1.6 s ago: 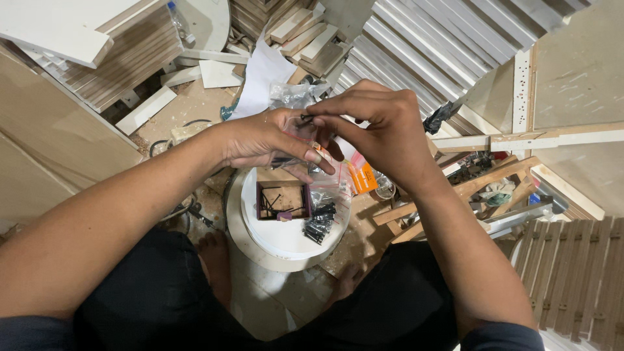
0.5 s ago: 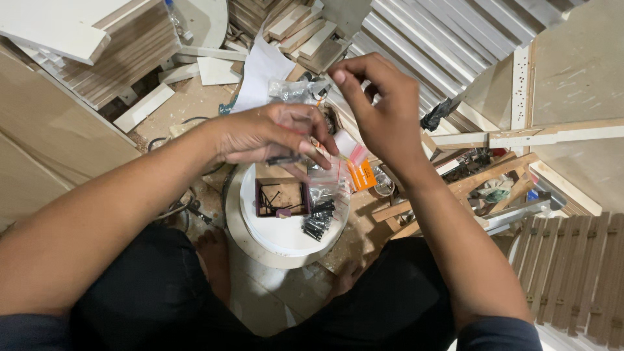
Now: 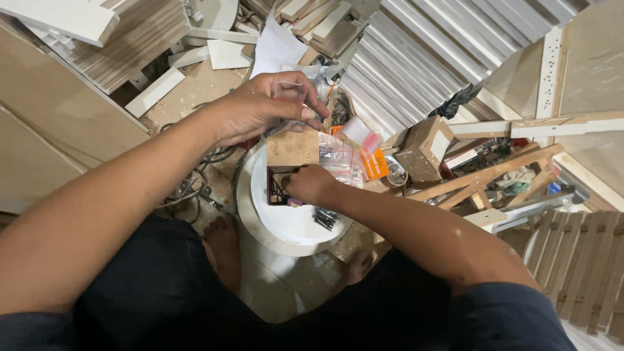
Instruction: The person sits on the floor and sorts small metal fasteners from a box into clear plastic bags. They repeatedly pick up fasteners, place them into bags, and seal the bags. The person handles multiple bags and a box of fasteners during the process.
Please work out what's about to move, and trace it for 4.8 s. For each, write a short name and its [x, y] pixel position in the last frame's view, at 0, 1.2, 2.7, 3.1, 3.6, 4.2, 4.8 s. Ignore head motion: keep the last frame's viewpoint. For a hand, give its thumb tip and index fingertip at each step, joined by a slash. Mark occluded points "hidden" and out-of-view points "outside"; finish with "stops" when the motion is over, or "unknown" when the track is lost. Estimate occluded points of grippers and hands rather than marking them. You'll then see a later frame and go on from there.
clear zip bag with red seal: [286, 109] [293, 127] [272, 112] [276, 110] [281, 79] [287, 73] [295, 87]
black screw: hidden hidden [288, 181] [322, 92] [376, 56] hidden hidden
left hand: [314, 116]/[315, 104] [323, 144]/[331, 125] [301, 119]/[309, 107] [304, 106]/[313, 101] [292, 60]/[319, 45] [291, 36]/[320, 21] [301, 45]/[330, 37]
right hand: [296, 188]/[298, 192] [306, 109]/[308, 94] [292, 182]/[288, 175] [331, 108]/[321, 83] [374, 76]/[371, 57] [321, 91]/[321, 83] [320, 108]/[313, 102]

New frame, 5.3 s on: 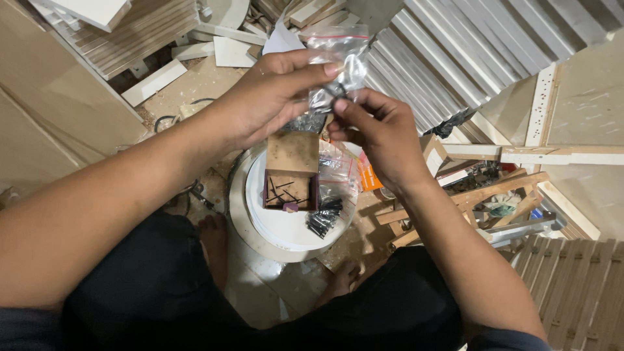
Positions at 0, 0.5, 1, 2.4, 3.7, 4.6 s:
clear zip bag with red seal: [336, 68] [353, 72] [358, 75] [361, 76] [330, 125] [329, 120]
left hand: [335, 71]/[346, 60] [340, 82]/[337, 82] [344, 93]/[333, 82] [343, 71]/[348, 73] [353, 163]/[350, 140] [346, 147]/[352, 130]
right hand: [338, 106]/[335, 107] [355, 95]/[355, 108] [350, 99]/[344, 105] [356, 94]/[348, 108] [330, 146]/[318, 140] [342, 111]/[340, 103]

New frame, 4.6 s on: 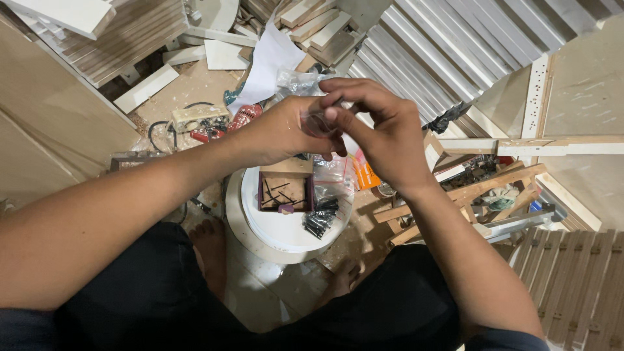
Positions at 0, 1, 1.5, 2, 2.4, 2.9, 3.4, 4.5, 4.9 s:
clear zip bag with red seal: [318, 121] [295, 97] [297, 100] [339, 64] [329, 59] [324, 66] [322, 69] [326, 79] [323, 78]
left hand: [336, 148]/[342, 130] [324, 82]/[318, 72] [330, 75]/[327, 71] [325, 73]/[336, 75] [326, 88]/[328, 69] [325, 87]/[325, 72] [326, 86]/[326, 81] [324, 72]/[338, 70] [331, 94]/[321, 85]
right hand: [327, 112]/[325, 104] [322, 121]/[321, 88] [310, 111]/[307, 112] [340, 89]/[346, 91] [339, 102]/[348, 74] [330, 105]/[337, 81] [335, 103]/[340, 83] [355, 88]/[352, 91] [349, 89]/[353, 91]

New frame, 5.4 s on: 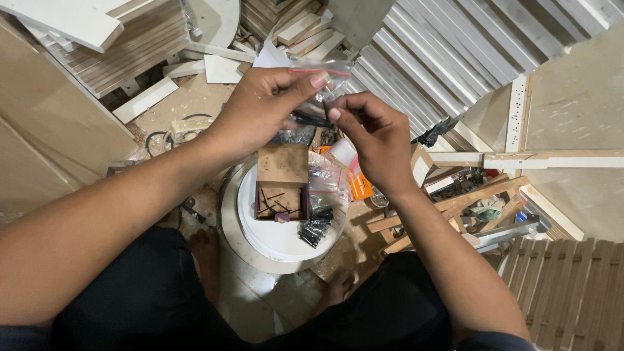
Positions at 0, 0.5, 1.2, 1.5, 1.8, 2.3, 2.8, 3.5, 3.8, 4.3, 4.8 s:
clear zip bag with red seal: [318, 94] [313, 89] [307, 87] [318, 96] [316, 95] [318, 107] [310, 116] [316, 113] [319, 111] [309, 129] [312, 133]
left hand: [322, 75]/[329, 84] [330, 92]/[332, 91] [327, 99]/[325, 64] [330, 106]/[331, 96] [330, 105]/[329, 95] [333, 105]/[330, 106] [326, 86]/[329, 81] [334, 87]/[330, 99] [322, 95]/[326, 98] [328, 116]/[308, 126] [317, 122]/[321, 121]
right hand: [328, 111]/[330, 106] [335, 112]/[334, 108] [330, 123]/[325, 117] [345, 115]/[343, 118] [343, 109]/[338, 102] [342, 111]/[340, 102] [325, 116]/[325, 117] [330, 114]/[329, 118] [335, 113]/[331, 114] [320, 112]/[326, 127] [323, 111]/[321, 119]

